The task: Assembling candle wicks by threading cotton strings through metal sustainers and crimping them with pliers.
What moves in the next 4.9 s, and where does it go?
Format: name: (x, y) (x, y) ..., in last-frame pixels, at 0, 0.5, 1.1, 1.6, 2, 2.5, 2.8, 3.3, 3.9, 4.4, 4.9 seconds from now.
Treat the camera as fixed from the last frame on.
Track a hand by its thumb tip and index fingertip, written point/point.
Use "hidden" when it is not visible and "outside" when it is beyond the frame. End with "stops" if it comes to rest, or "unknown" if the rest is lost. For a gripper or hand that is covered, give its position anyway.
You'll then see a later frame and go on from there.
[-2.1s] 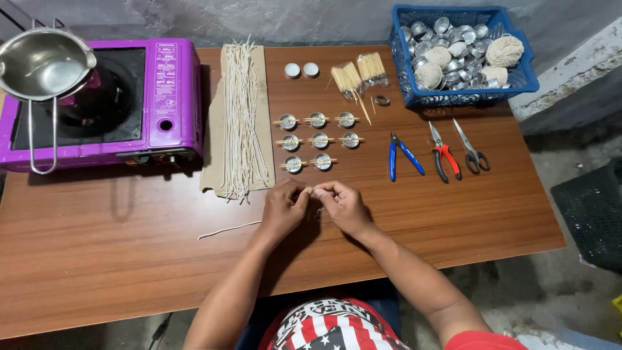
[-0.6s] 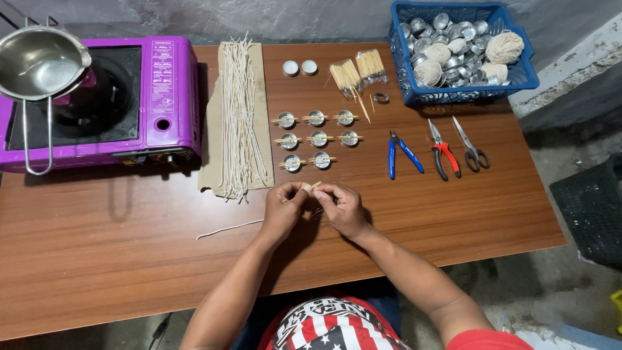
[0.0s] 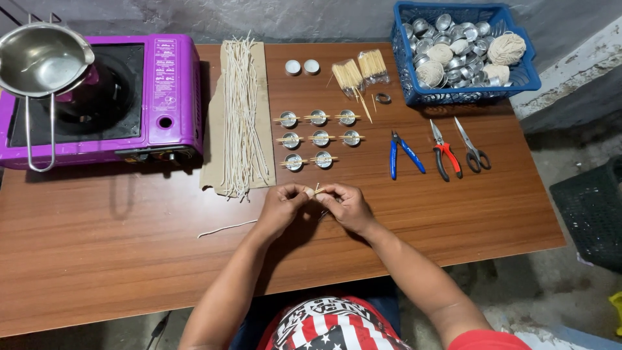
small bundle of wooden sticks bound with wire: (314, 192) (314, 196) (315, 209) (312, 200) (311, 192) (311, 189) (312, 189) (312, 195) (313, 210) (311, 199) (312, 190)
left hand: (310, 194)/(313, 193) (309, 197)/(312, 196) (310, 209)/(310, 210) (307, 207)/(306, 207) (308, 194)/(308, 195) (304, 186)/(308, 186) (303, 187)/(309, 186) (308, 196)/(313, 194) (309, 211)/(311, 212) (309, 204)/(307, 206) (306, 190)/(310, 187)
right hand: (318, 194)/(315, 191) (320, 196)/(316, 194) (318, 205)/(319, 203) (316, 201)/(315, 200) (318, 194)/(314, 190) (316, 195)/(313, 188) (315, 193)/(312, 187) (316, 201)/(313, 195) (315, 206)/(318, 204) (316, 199)/(312, 196) (318, 193)/(314, 187)

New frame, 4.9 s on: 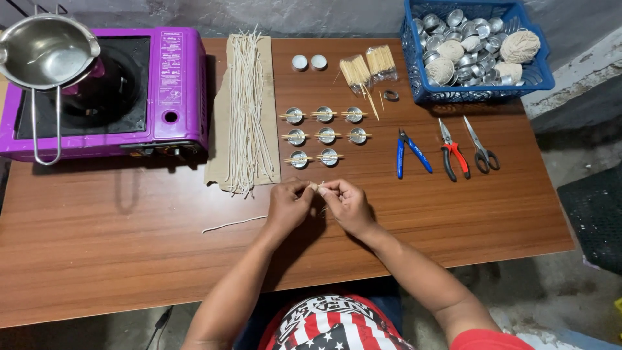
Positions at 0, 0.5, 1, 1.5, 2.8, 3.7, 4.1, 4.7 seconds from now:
left hand: (311, 188)/(315, 185) (317, 186)/(319, 182) (318, 190)/(320, 185) (320, 190)/(323, 187) (320, 192)/(323, 190) stops
right hand: (323, 191)/(319, 185) (322, 192)/(320, 187) (323, 191)/(322, 185) (325, 194)/(323, 188) (333, 189)/(334, 192) (332, 184)/(336, 187) (332, 185)/(331, 186) (332, 191)/(329, 188)

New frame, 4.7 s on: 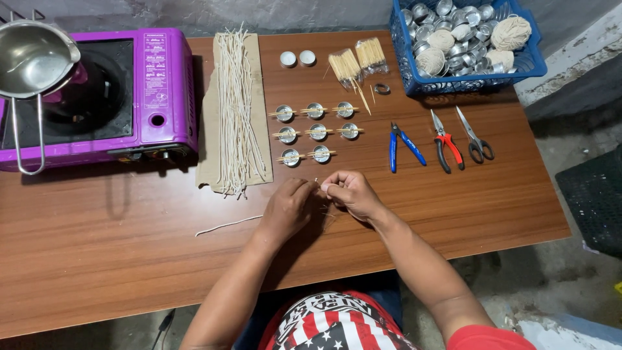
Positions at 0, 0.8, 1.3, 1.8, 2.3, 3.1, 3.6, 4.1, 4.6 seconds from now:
small bundle of wooden sticks bound with wire: (319, 187) (317, 190) (316, 192) (317, 193) (316, 193) (311, 187) stops
blue-handled wire cutters: (400, 144) (400, 144) (400, 144) (400, 144) (400, 144) (401, 143) (401, 145) (409, 141) (394, 172)
right hand: (324, 189)/(322, 185) (321, 192)/(319, 189) (320, 192)/(318, 189) (322, 192)/(320, 190) (322, 193)/(320, 190) (383, 149)/(410, 140) (389, 151)/(411, 138) (416, 138)/(411, 131) (394, 178)/(375, 161)

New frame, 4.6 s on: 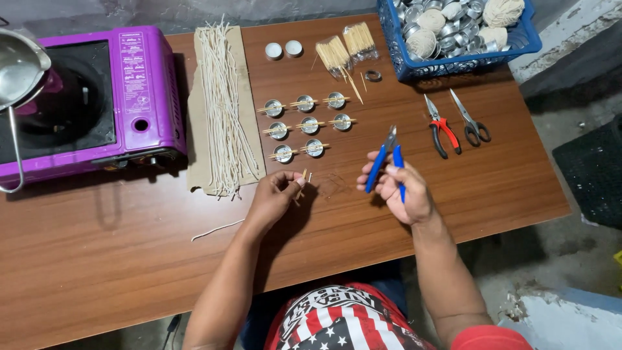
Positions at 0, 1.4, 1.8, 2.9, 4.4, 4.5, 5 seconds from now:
blue-handled wire cutters: (389, 163) (324, 204) (324, 204) (326, 204) (396, 124) stops
right hand: (390, 169)/(369, 153) (317, 208)/(313, 213) (318, 208)/(314, 214) (317, 208)/(313, 214) (381, 132)/(404, 112) (383, 132)/(403, 115) (425, 119)/(442, 114)

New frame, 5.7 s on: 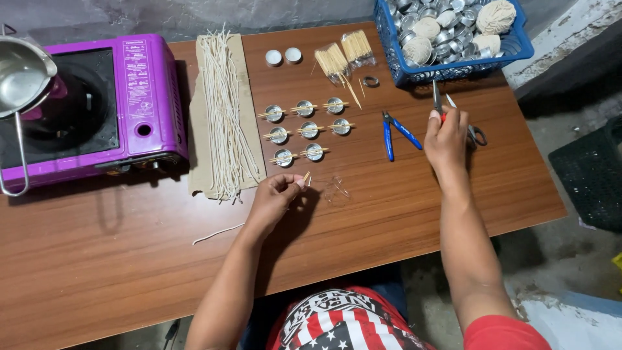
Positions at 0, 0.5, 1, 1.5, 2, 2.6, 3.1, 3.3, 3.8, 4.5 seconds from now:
red and black needle-nose pliers: (442, 117) (360, 166) (336, 171) (337, 169) (338, 169) (337, 171) (337, 171) (339, 170) (342, 167) (344, 175)
right hand: (435, 115)/(443, 112) (341, 168)/(340, 162) (318, 181)/(318, 172) (321, 182)/(319, 169) (322, 181)/(323, 168) (322, 181)/(323, 170) (322, 178)/(324, 169) (322, 179)/(324, 169) (325, 177)/(327, 165) (338, 185)/(340, 188)

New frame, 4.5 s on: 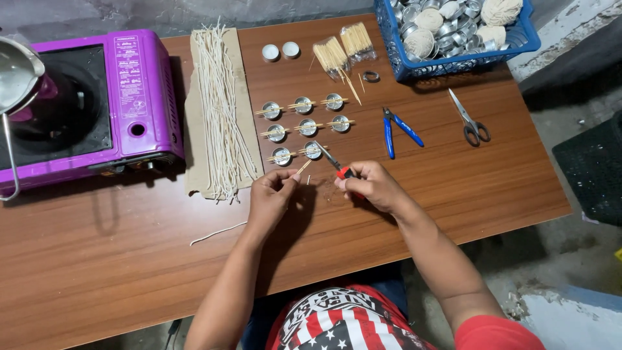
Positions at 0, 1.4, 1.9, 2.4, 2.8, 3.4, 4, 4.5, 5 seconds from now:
red and black needle-nose pliers: (344, 174) (332, 196) stops
right hand: (337, 184)/(340, 188) (329, 209)/(340, 212) (330, 211)/(341, 213) (334, 211)/(336, 211) (332, 211)/(333, 210) stops

